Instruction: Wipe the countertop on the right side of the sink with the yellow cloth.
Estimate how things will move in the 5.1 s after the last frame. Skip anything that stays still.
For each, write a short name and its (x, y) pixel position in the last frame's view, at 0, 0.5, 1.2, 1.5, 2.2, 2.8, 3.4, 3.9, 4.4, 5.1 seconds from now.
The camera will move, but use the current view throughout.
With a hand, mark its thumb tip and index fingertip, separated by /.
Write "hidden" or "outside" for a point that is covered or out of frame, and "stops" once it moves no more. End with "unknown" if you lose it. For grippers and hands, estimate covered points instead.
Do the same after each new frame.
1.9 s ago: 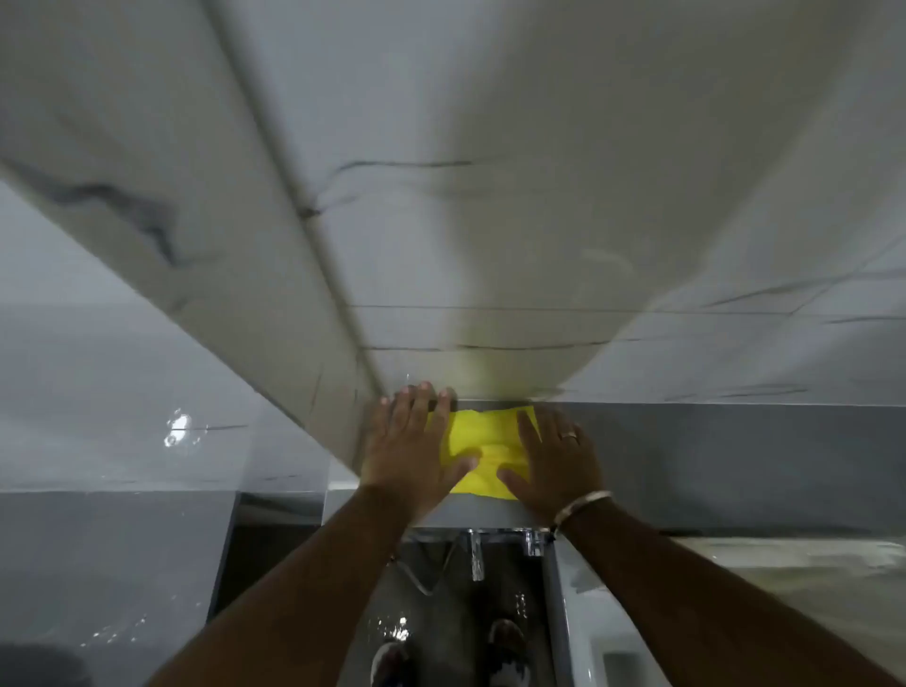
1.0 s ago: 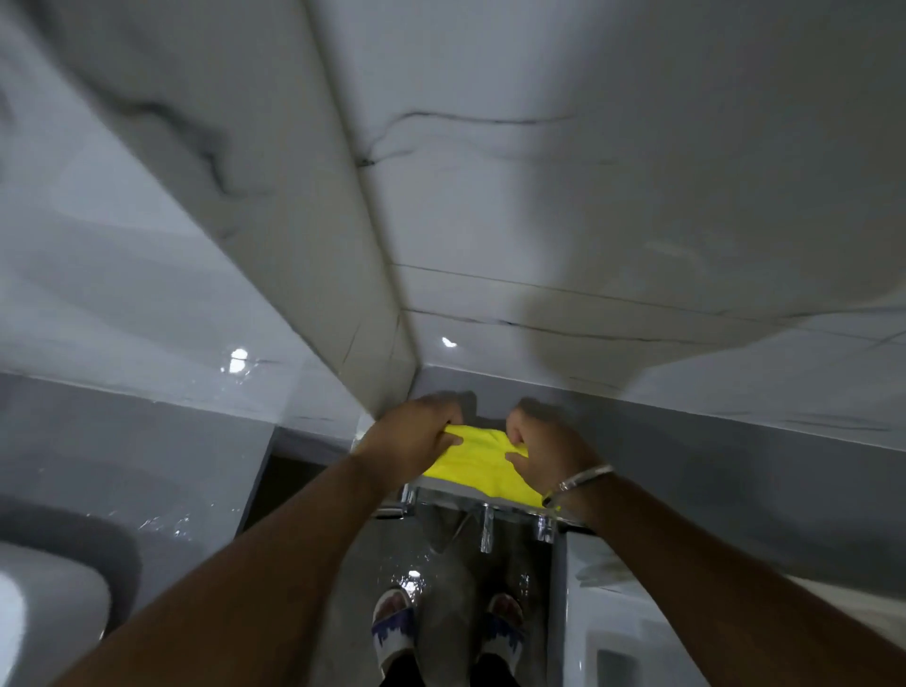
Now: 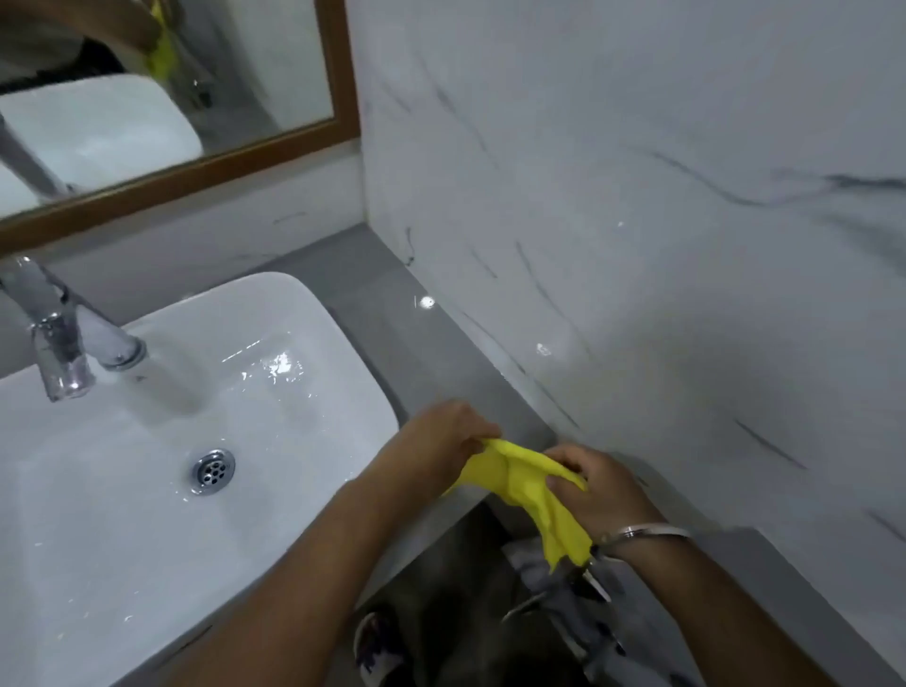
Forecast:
yellow cloth: (524, 486) (487, 429) (477, 392) (445, 404) (462, 399) (438, 358) (416, 352) (425, 360) (408, 329) (452, 391)
left hand: (477, 444)/(485, 441) (448, 390)/(461, 379) (433, 397)/(391, 333) (435, 395)/(389, 331) (436, 393)/(394, 330) (417, 407)/(405, 322) stops
right hand: (543, 478)/(536, 467) (509, 413)/(508, 403) (453, 395)/(456, 361) (413, 429)/(397, 401) (435, 395)/(429, 372) (414, 367)/(414, 339) (385, 373)/(384, 337) (395, 371)/(386, 338) (379, 347)/(382, 318) (432, 400)/(414, 372)

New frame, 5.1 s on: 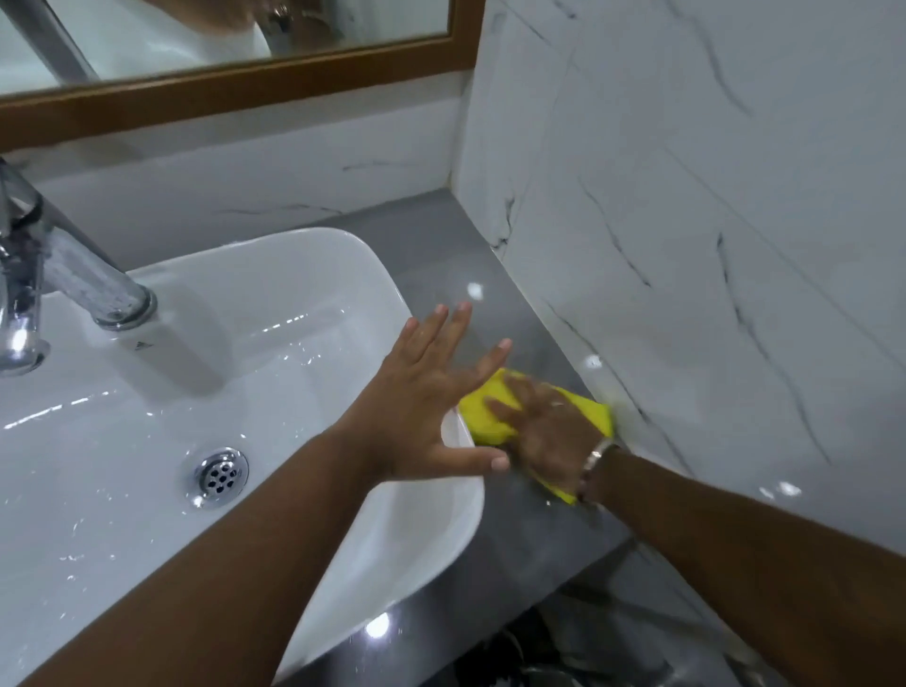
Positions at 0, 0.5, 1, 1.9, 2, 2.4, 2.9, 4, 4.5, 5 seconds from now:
yellow cloth: (535, 428) (586, 502) (532, 551) (363, 683) outside outside outside outside outside outside
left hand: (509, 459)/(508, 339) (508, 467)/(510, 356) (510, 458)/(502, 358) (299, 639)/(222, 514) (245, 673)/(175, 540) outside/(49, 590) outside/(40, 592) outside outside outside
right hand: (506, 435)/(487, 394) (530, 511)/(534, 459) (506, 554)/(498, 503) outside/(344, 652) outside/(316, 676) outside outside outside unknown

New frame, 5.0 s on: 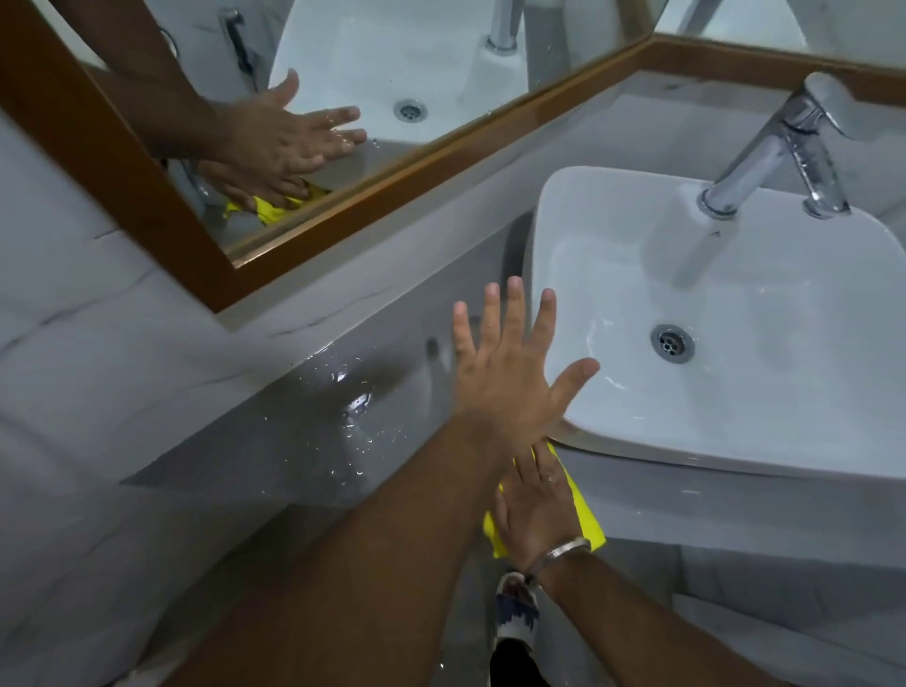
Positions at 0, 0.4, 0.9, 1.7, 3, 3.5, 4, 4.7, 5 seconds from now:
yellow cloth: (544, 507) (487, 477) (472, 405) (401, 449) (410, 375) (396, 396) (353, 427) (248, 471) (304, 465)
left hand: (585, 359)/(541, 288) (326, 476)/(282, 439) (290, 478)/(249, 414) (289, 484)/(259, 412) (288, 488)/(259, 413) (288, 493)/(261, 415) (289, 494)/(259, 413) (287, 460)/(273, 424) (341, 469)/(328, 428)
right hand: (496, 485)/(501, 446) (455, 496)/(462, 450) (445, 386)/(463, 350) (375, 455)/(368, 416) (372, 367)/(378, 330) (362, 412)/(336, 381) (429, 434)/(453, 390) stops

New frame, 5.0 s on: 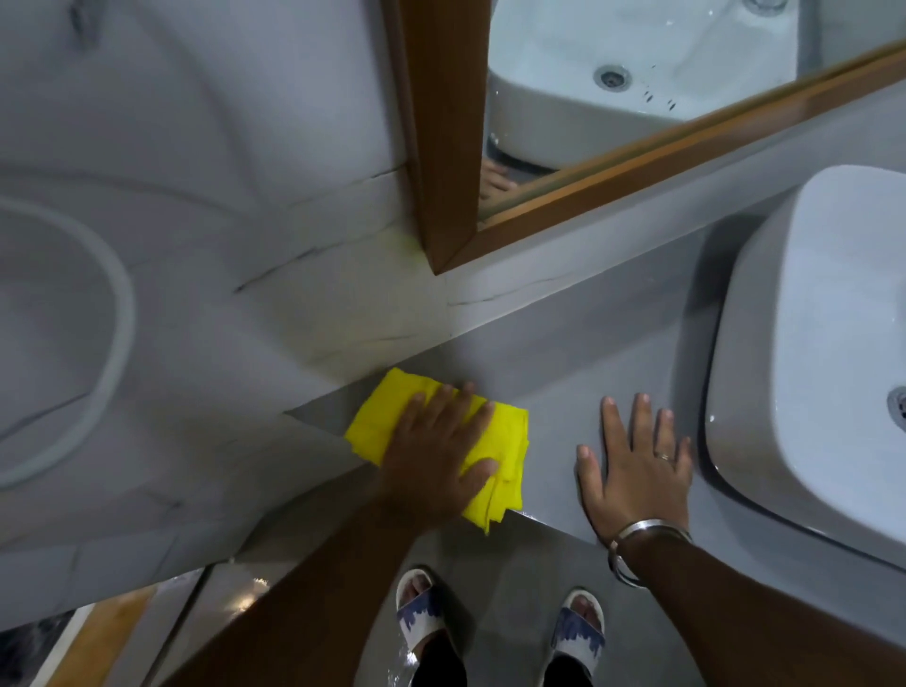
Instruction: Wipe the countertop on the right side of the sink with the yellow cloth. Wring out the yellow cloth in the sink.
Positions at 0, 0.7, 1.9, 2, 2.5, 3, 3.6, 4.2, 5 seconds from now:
yellow cloth: (444, 442) (370, 432) (577, 464) (605, 457) outside outside outside outside outside
left hand: (483, 458)/(473, 410) (406, 440)/(401, 392) (507, 504)/(517, 461) (546, 469)/(549, 437) outside outside outside outside outside
right hand: (588, 448)/(614, 404) (589, 449)/(615, 407) (627, 479)/(630, 453) (650, 481)/(651, 455) outside outside outside outside outside

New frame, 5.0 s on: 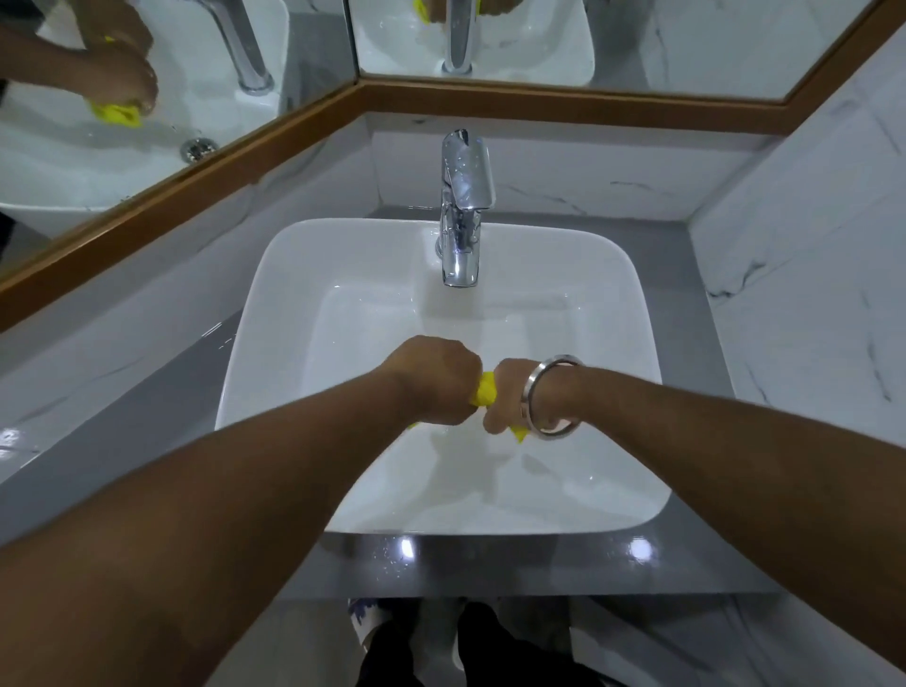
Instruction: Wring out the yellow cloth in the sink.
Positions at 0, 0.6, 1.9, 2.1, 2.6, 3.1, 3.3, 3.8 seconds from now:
yellow cloth: (486, 391) (481, 429) (468, 431) (467, 433) (483, 399) (454, 424) (477, 422) outside
left hand: (469, 393)/(456, 389) (529, 416)/(513, 431) (509, 446)/(494, 441) (504, 444)/(486, 436) (442, 411)/(448, 383) (454, 391)/(446, 393) (475, 396)/(477, 381) outside/(777, 666)
right hand: (496, 425)/(510, 419) (519, 384)/(511, 375) (501, 404)/(500, 390) (493, 407)/(490, 391) (500, 410)/(500, 392) (501, 434)/(498, 397) (512, 478)/(535, 440) outside

